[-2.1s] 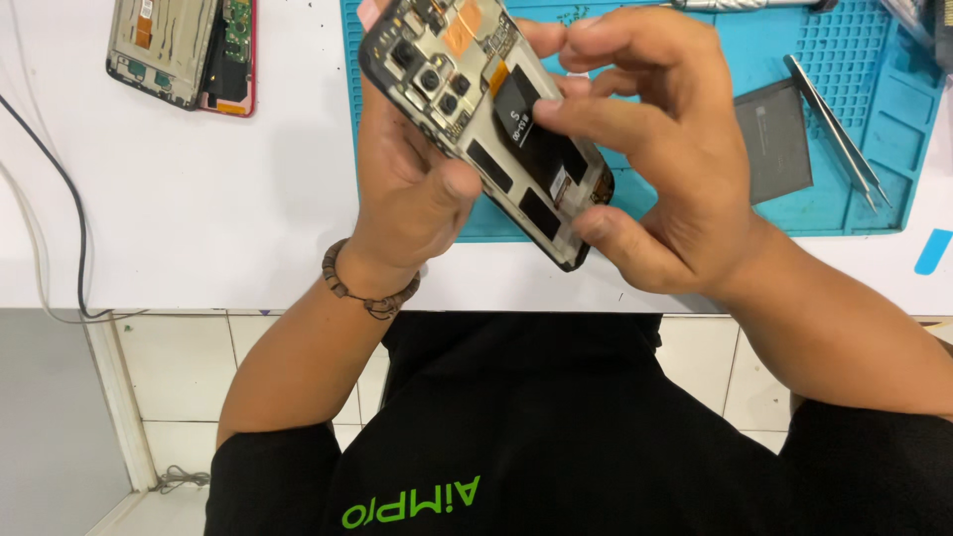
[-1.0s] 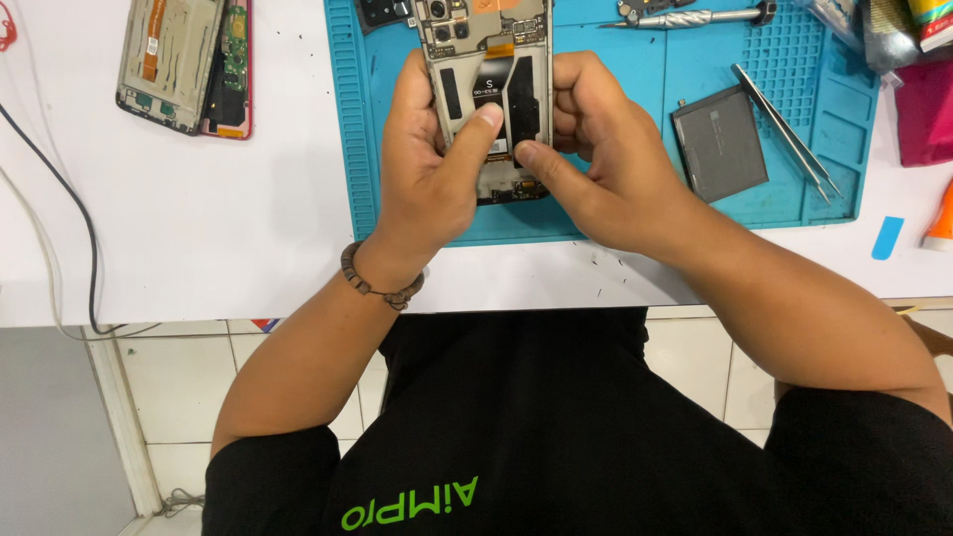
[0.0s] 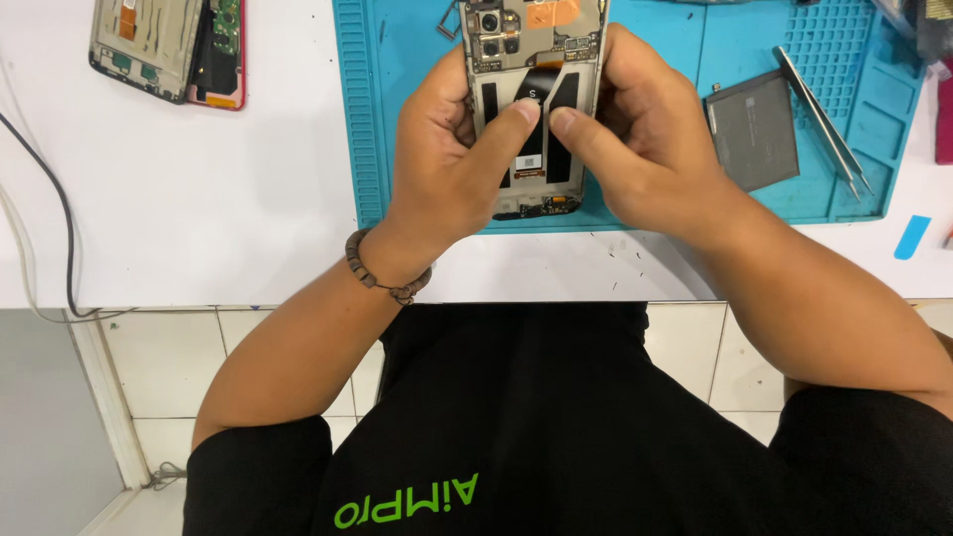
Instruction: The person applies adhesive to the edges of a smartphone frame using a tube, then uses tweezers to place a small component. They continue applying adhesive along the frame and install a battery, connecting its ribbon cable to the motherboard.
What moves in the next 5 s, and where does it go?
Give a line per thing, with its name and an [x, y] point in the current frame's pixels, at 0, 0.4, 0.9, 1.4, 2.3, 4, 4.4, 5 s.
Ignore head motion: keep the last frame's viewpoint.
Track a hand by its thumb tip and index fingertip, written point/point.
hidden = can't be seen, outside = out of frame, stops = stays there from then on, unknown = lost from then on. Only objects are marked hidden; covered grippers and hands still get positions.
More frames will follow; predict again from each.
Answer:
opened smartphone frame with black ribbon cable: [532, 86] [542, 98] [546, 98] [521, 103] [523, 103] [534, 112] [518, 134] [495, 120]
left hand: [531, 107]/[537, 57] [539, 111]/[550, 76] [544, 108]/[547, 92] [519, 107]/[517, 112] [520, 114]/[524, 76] [527, 116]/[547, 71] [515, 134]/[534, 95] [496, 118]/[528, 72]
right hand: [560, 118]/[540, 67] [567, 104]/[543, 80] [578, 97]/[556, 90] outside outside outside [608, 80]/[617, 88] [596, 75]/[588, 84]

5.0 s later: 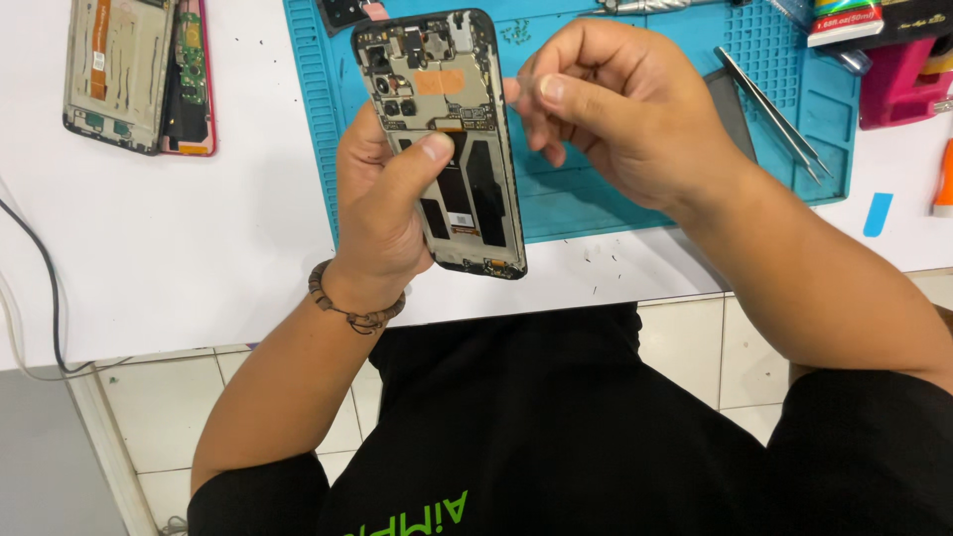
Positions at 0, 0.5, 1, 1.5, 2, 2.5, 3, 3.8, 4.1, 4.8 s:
opened smartphone frame with black ribbon cable: [445, 146] [457, 127] [482, 125] [459, 114] [466, 115] [472, 118] stops
small piece of clear tape: [529, 89] [534, 82] [540, 74] [548, 64] [494, 109] [489, 107] [486, 110] [484, 110] hidden hidden
left hand: [445, 144]/[471, 99] [461, 133]/[465, 97] [488, 154]/[491, 91] [463, 134]/[462, 81] [474, 141]/[477, 105] [480, 145]/[487, 111] [482, 145]/[489, 120] [484, 145]/[487, 116] [482, 147]/[489, 133] [471, 149]/[482, 124]
right hand: [539, 95]/[535, 104] [482, 141]/[562, 40] [502, 117]/[574, 31] [558, 97]/[573, 40] [509, 125]/[517, 130] [507, 119]/[516, 127] [503, 119]/[521, 126] [500, 119]/[518, 125] [491, 116]/[517, 120] [501, 118]/[523, 128]

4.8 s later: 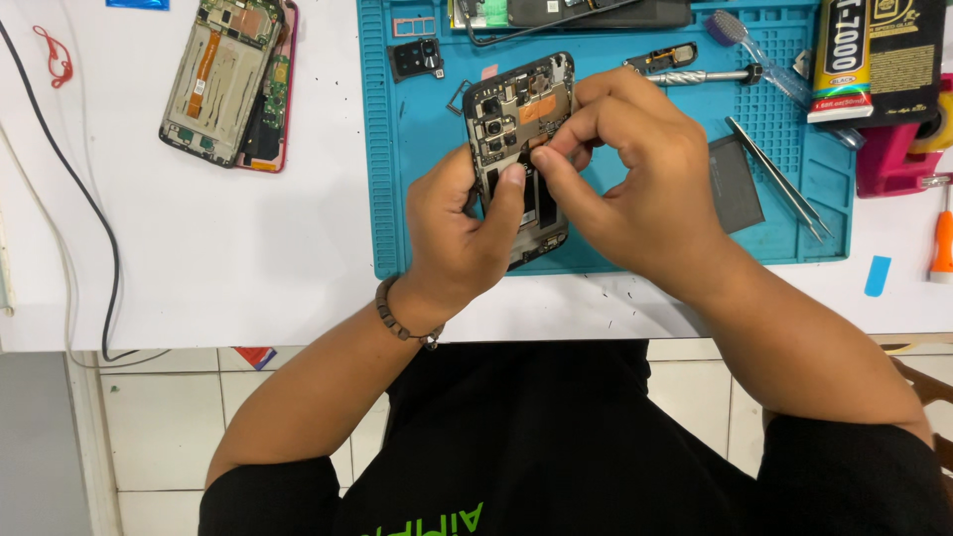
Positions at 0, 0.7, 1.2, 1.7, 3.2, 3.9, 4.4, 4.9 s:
opened smartphone frame with black ribbon cable: [521, 158] [522, 159] [514, 155] [505, 149] [518, 156] [509, 139] [549, 111] [531, 196]
small piece of clear tape: hidden [554, 147] [549, 142] hidden hidden [506, 107] hidden hidden
left hand: [517, 179]/[526, 160] [526, 180]/[531, 144] [521, 167]/[522, 133] [506, 153]/[510, 130] [509, 199]/[494, 92] [435, 193]/[453, 84] [487, 167]/[477, 114] [512, 160]/[518, 182]
right hand: [544, 155]/[563, 164] [546, 150]/[587, 144] [554, 158]/[580, 125] [545, 156]/[582, 104] [531, 251]/[518, 131] [548, 216]/[612, 59] [614, 119]/[655, 17] [567, 176]/[556, 106]

